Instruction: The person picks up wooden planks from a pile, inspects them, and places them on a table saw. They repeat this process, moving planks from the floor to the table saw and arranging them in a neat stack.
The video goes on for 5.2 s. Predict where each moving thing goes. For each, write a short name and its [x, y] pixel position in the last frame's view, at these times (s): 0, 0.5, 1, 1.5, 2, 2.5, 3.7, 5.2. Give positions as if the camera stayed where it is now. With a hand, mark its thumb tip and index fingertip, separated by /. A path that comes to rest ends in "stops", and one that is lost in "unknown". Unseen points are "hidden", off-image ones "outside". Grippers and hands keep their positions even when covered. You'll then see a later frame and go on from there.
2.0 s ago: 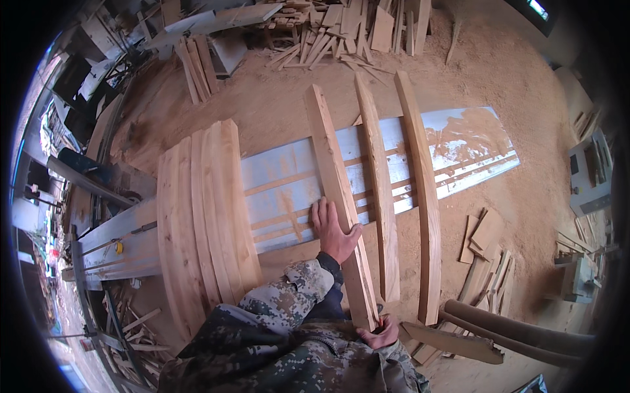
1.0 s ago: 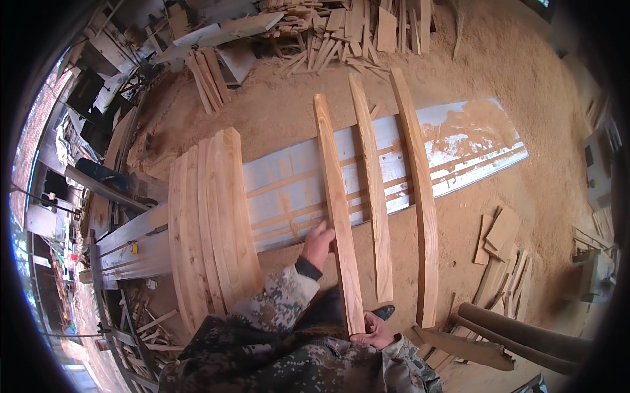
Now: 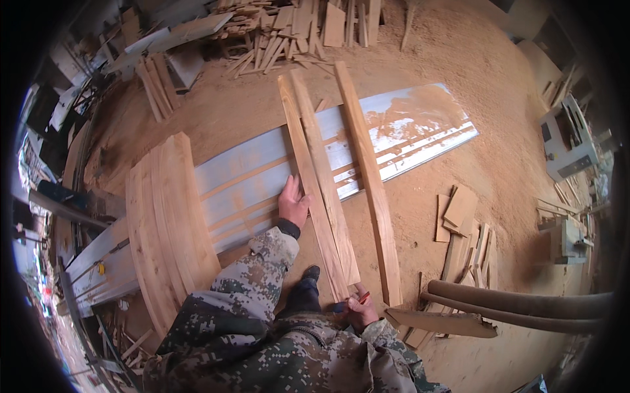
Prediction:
light wooden plank: [309, 182] [336, 166] [333, 173] [336, 178] [331, 165] [331, 166] [354, 163] [352, 160]
light wooden plank: [324, 175] [349, 160] [346, 170] [349, 178] [345, 165] [344, 163] [364, 160] [361, 157]
long wooden plank: [372, 179] [370, 172] [374, 186] [380, 201] [380, 188] [372, 184] [380, 168] [373, 166]
red pencil: [363, 298] [386, 314] hidden hidden hidden hidden hidden [356, 297]
left hand: [310, 197]/[291, 176] [344, 185]/[322, 164] [350, 196]/[323, 171] [347, 191]/[322, 170] [346, 192]/[323, 171] [346, 192]/[322, 171] [358, 184]/[344, 163] [241, 330]/[237, 324]
right hand: [349, 302]/[350, 285] [417, 297]/[397, 290] [409, 288]/[393, 285] [392, 294]/[406, 286] [391, 299]/[416, 285] [389, 300]/[404, 291] [400, 282]/[404, 286] [341, 305]/[337, 308]

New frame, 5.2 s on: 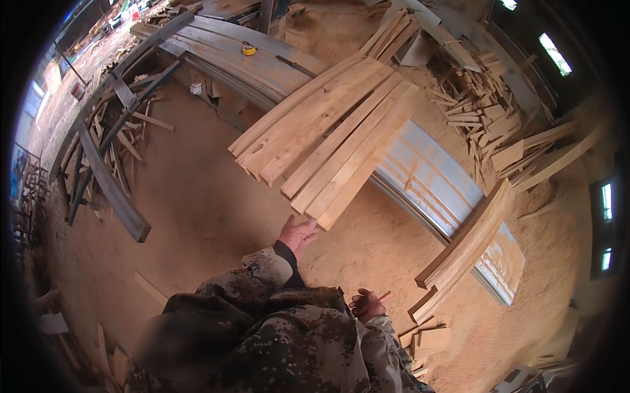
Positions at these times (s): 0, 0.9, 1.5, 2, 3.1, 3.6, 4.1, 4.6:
light wooden plank: [372, 159] [373, 155] [394, 172] [392, 167] [384, 165] [374, 173] [401, 154] [415, 149]
red pencil: [383, 297] [372, 202] [393, 222] [380, 241] [367, 229] [382, 188] [397, 180] [430, 175]
left hand: [309, 222]/[305, 215] [302, 219]/[304, 214] [287, 208]/[291, 197] [290, 225]/[297, 223] [326, 245]/[330, 241] [306, 254]/[300, 231] [265, 236]/[262, 214] [237, 207]/[233, 189]
right hand: [370, 290]/[360, 290] [362, 197]/[357, 194] [384, 213]/[382, 209] [369, 232]/[362, 227] [357, 225]/[348, 222] [381, 178]/[370, 173] [395, 168]/[381, 159] [428, 162]/[411, 149]

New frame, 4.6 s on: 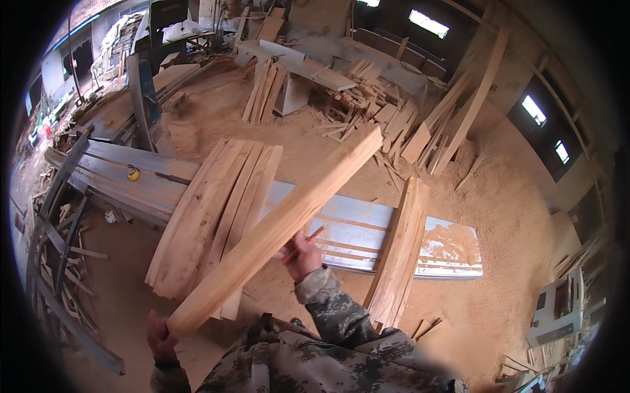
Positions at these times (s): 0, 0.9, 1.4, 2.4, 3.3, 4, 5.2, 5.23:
light wooden plank: [281, 226] [264, 270] [254, 263] [191, 202] [180, 209] [175, 221] [225, 224] [228, 224]
red pencil: [308, 240] [308, 255] [310, 247] [340, 240] [332, 242] [343, 259] hidden hidden
left hand: [171, 330]/[161, 316] [168, 307]/[182, 312] [161, 294]/[172, 299] [134, 199]/[143, 193] [117, 188]/[125, 187] [82, 210]/[106, 179] [162, 205]/[189, 199] [168, 204]/[193, 199]
right hand: [300, 230]/[280, 225] [301, 249]/[293, 256] [300, 239]/[297, 247] [325, 227]/[313, 225] [317, 234]/[304, 233] [308, 266]/[316, 235] [325, 340]/[318, 324] [327, 344]/[315, 324]

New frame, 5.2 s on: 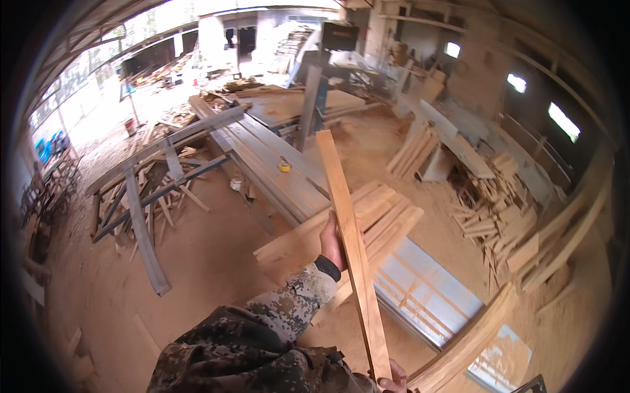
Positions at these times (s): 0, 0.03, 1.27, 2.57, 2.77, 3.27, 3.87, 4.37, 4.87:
light wooden plank: [355, 251] [357, 252] [388, 287] hidden hidden hidden hidden hidden hidden
red pencil: hidden hidden [356, 375] outside outside hidden hidden hidden hidden
left hand: [329, 210]/[353, 218] [334, 212]/[356, 219] [117, 305]/[115, 319] outside outside outside unknown
right hand: [379, 378]/[381, 363] [379, 381]/[379, 362] [344, 365]/[351, 366] outside outside unknown

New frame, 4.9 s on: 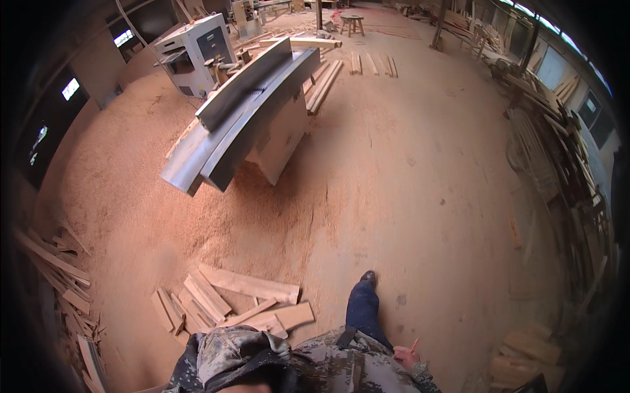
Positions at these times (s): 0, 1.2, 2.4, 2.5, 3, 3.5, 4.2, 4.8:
red pencil: [413, 347] hidden [394, 68] [392, 66] [378, 64] [371, 54] stops
narrow wooden plank: hidden [323, 13] [299, 43] [299, 43] stops
left hand: outside/[359, 385] [387, 58]/[387, 62] [329, 52]/[320, 63] [329, 53]/[320, 64] [327, 53]/[316, 54] [339, 51]/[328, 53] [342, 52]/[340, 56] [337, 55]/[342, 58]
right hand: [395, 353]/[394, 348] [421, 127]/[420, 129] [389, 70]/[389, 74] [386, 69]/[387, 73] [376, 66]/[376, 69] [370, 55]/[370, 59] stops

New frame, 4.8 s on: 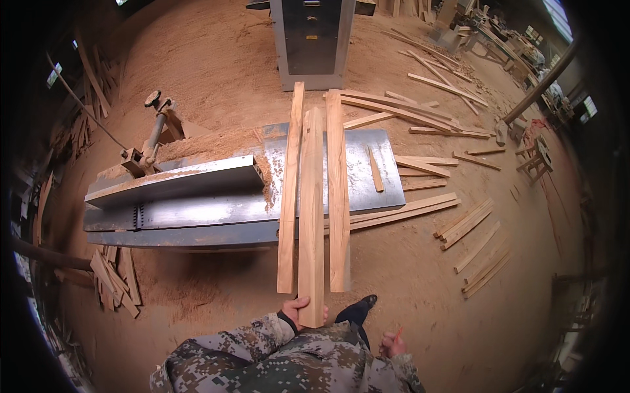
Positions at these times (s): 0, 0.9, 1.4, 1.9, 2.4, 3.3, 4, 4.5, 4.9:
red pencil: [398, 333] [347, 270] [362, 280] [359, 301] [392, 335] [441, 327] [484, 301] [503, 283] [515, 270]
thick wooden plank: [312, 211] [314, 208] [319, 203] [328, 191] [331, 173] [313, 156] [302, 173] stops
planed wooden plank: [339, 187] [337, 191] [353, 193] [347, 176] stops
left hand: [305, 296]/[322, 299] [320, 300]/[314, 285] [323, 301]/[320, 283] [328, 275]/[325, 258] [340, 235]/[310, 204] [305, 224]/[289, 200] [405, 232]/[403, 206] [450, 268]/[441, 255] [442, 260]/[429, 252]
right hand: [384, 339]/[384, 333] [341, 275]/[336, 274] [361, 279]/[345, 282] [357, 294]/[346, 293] [387, 330]/[381, 327] [436, 323]/[431, 321] [479, 292]/[476, 294] [510, 285]/[505, 287] [516, 264]/[510, 267]

